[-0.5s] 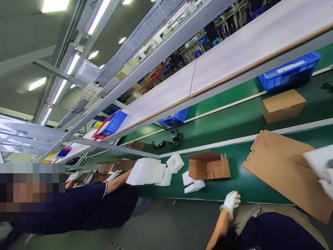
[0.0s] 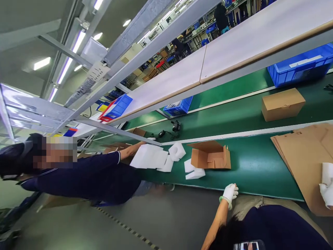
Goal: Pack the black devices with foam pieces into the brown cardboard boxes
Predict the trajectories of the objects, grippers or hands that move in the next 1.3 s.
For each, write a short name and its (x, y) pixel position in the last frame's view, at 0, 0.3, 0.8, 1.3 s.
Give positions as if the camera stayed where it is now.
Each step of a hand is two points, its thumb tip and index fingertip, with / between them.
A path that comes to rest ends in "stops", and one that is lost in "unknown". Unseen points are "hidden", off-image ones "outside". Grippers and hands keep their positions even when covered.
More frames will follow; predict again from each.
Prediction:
left hand: (239, 179)/(239, 185) (247, 180)/(245, 181) (273, 192)/(266, 172) (267, 175)/(261, 160)

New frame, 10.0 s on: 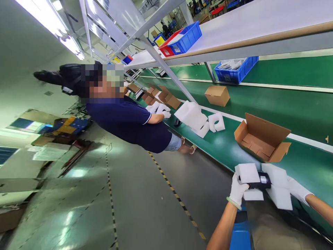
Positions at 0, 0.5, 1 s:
white foam piece with hole: (277, 185) (270, 159) (271, 155)
white foam piece with hole: (249, 179) (247, 154) (247, 145)
black device with cable: (261, 181) (256, 155) (259, 149)
left hand: (251, 191)/(243, 176) (248, 156)/(246, 151) (260, 169)/(259, 148)

